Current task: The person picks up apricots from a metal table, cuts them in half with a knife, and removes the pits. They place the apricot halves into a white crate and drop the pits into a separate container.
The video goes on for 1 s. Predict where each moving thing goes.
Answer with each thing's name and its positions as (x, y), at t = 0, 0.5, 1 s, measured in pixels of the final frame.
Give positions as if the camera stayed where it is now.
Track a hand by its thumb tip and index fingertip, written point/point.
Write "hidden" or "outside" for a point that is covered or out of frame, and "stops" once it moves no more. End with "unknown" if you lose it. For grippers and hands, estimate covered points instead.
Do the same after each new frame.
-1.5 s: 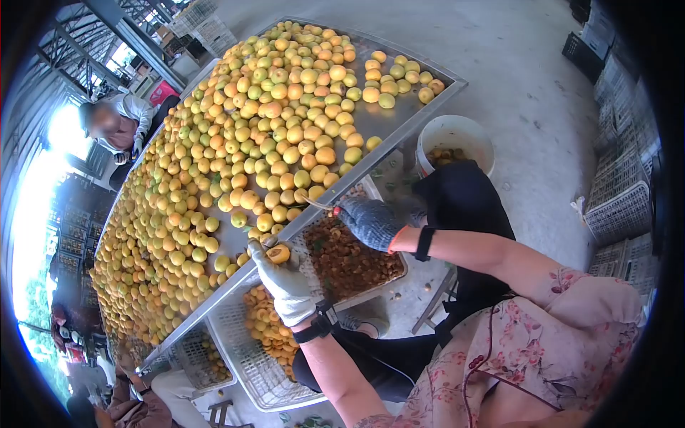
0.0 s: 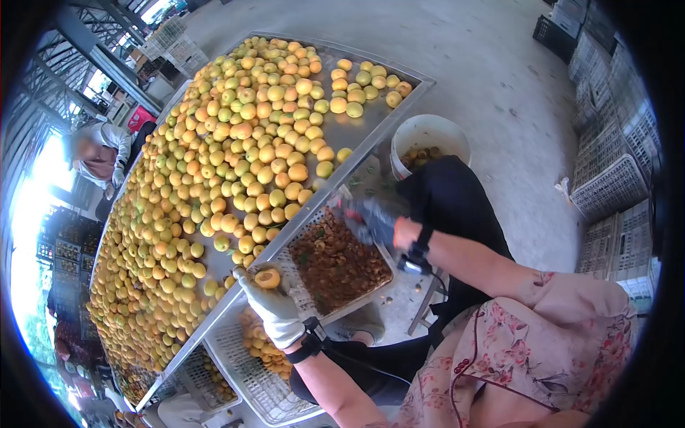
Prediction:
curved knife with red handle: (342, 205) (379, 161) (275, 180)
apricot half: (267, 278) (273, 274) (295, 267)
left hand: (236, 273)/(266, 269) (235, 272)/(273, 254) (263, 260)/(279, 236)
right hand: (341, 207)/(339, 218) (378, 170)/(377, 177) (272, 194)/(271, 217)

